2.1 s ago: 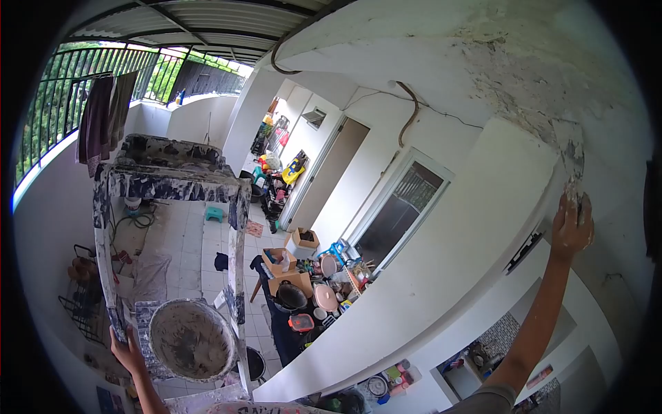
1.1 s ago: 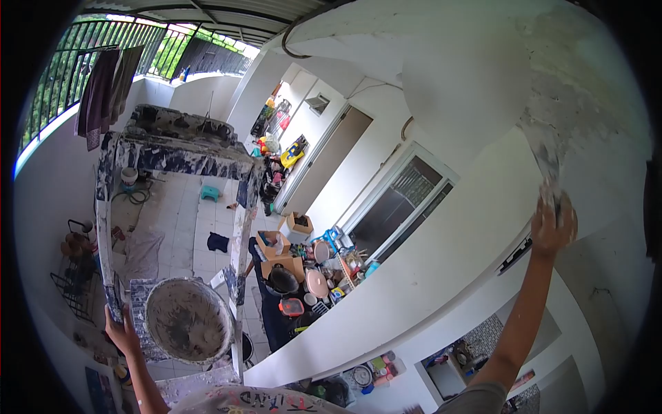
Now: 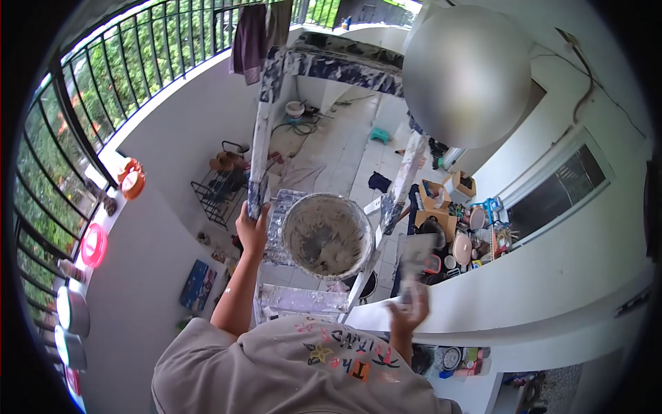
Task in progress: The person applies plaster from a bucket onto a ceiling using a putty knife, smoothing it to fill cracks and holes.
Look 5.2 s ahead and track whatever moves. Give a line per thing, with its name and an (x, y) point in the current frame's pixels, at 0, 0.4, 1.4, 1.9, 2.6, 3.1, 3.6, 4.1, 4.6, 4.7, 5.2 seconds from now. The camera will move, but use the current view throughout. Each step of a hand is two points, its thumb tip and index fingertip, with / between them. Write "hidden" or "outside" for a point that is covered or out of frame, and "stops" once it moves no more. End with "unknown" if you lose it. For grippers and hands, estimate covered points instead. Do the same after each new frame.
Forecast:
plaster-covered putty knife: (413, 267) (376, 264) (332, 253) (331, 260) (341, 258) (322, 257) (363, 231) (565, 209) hidden hidden hidden
right hand: (382, 300)/(406, 286) (374, 283)/(400, 269) (337, 254)/(340, 255) (325, 262)/(336, 266) (334, 252)/(340, 257) (319, 251)/(318, 256) (381, 241)/(365, 247) (532, 202)/(563, 205) unknown

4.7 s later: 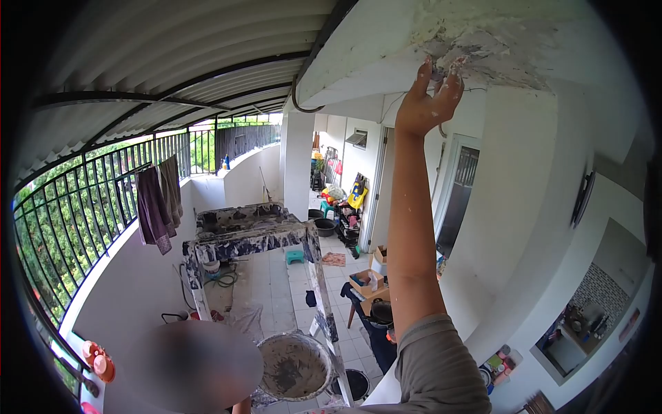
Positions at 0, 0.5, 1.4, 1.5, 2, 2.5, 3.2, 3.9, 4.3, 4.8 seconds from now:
plaster-covered putty knife: (449, 59) (426, 77) (421, 86) (425, 98) (459, 76) (487, 99) (433, 110) (430, 116) (452, 86) (462, 110)
right hand: (422, 64)/(449, 66) (401, 87)/(423, 81) (400, 96)/(426, 86) (405, 105)/(433, 95) (429, 80)/(464, 74) (441, 102)/(476, 99) (409, 117)/(431, 107) (406, 121)/(431, 112) (425, 87)/(444, 83) (430, 108)/(448, 107)

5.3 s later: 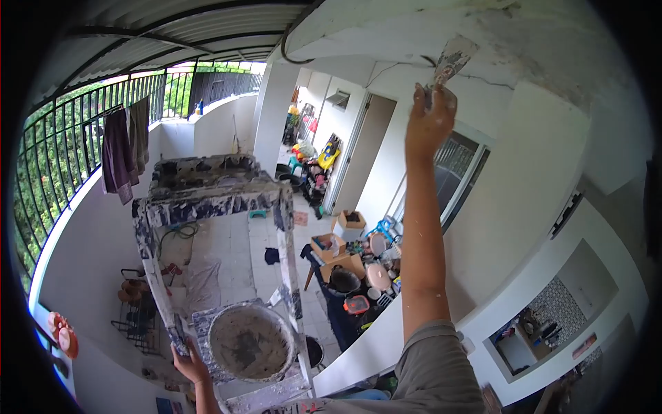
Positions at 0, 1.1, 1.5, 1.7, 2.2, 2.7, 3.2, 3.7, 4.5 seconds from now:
plaster-covered putty knife: (445, 70) (354, 359) (336, 390) (348, 367) (286, 349) (255, 337) (258, 334) (233, 356) (225, 364)
right hand: (417, 88)/(432, 83) outside/(359, 413) (346, 400)/(348, 384) (350, 382)/(355, 364) (294, 364)/(293, 344) (250, 351)/(249, 353) (262, 322)/(261, 319) (230, 352)/(234, 350) (222, 362)/(225, 357)

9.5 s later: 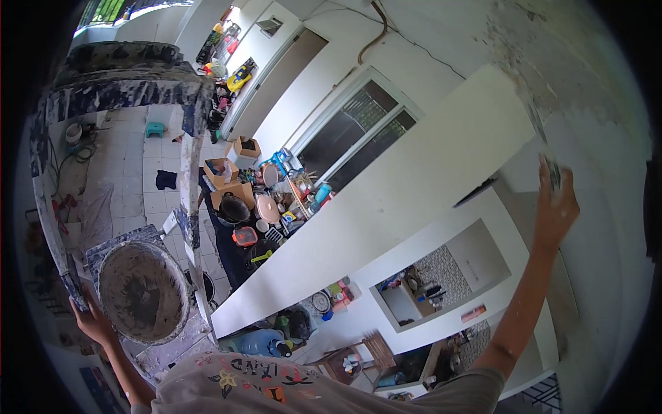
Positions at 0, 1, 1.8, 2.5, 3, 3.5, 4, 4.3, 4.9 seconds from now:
plaster-covered putty knife: (544, 145) (551, 126) (227, 262) (158, 287) (165, 297) (179, 306) (173, 287) (171, 297) (135, 295)
right hand: (543, 164)/(556, 167) (552, 142)/(565, 147) (242, 275)/(243, 277) (143, 298)/(146, 301) (171, 296)/(171, 290) (183, 308)/(184, 304) (185, 292)/(183, 285) (179, 296)/(176, 293) (148, 305)/(147, 291)

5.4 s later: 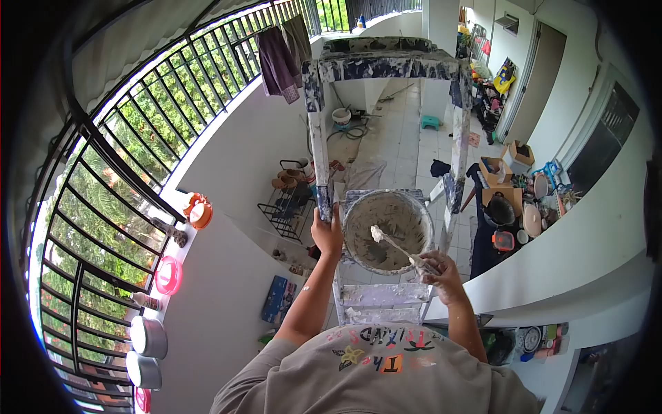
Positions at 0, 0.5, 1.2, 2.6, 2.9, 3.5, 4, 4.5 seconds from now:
plaster-covered putty knife: (404, 253) (412, 250) (426, 241) (433, 218) (429, 237) (402, 274) (404, 268) (414, 254)
round plaster bucket: (387, 232) (387, 232) (387, 232) (387, 232) (394, 230) (403, 230) stops
left hand: (336, 205)/(328, 211) (336, 206)/(330, 211) (337, 205)/(330, 212) (366, 239)/(351, 242) (393, 223)/(378, 212) (405, 222)/(391, 210) (408, 219)/(393, 207) (409, 215)/(396, 205)
right hand: (418, 279)/(422, 258) (419, 268)/(425, 259) (431, 259)/(428, 259) (452, 219)/(449, 211) (448, 250)/(446, 236) (403, 281)/(401, 270) (407, 273)/(406, 256) (411, 267)/(414, 260)

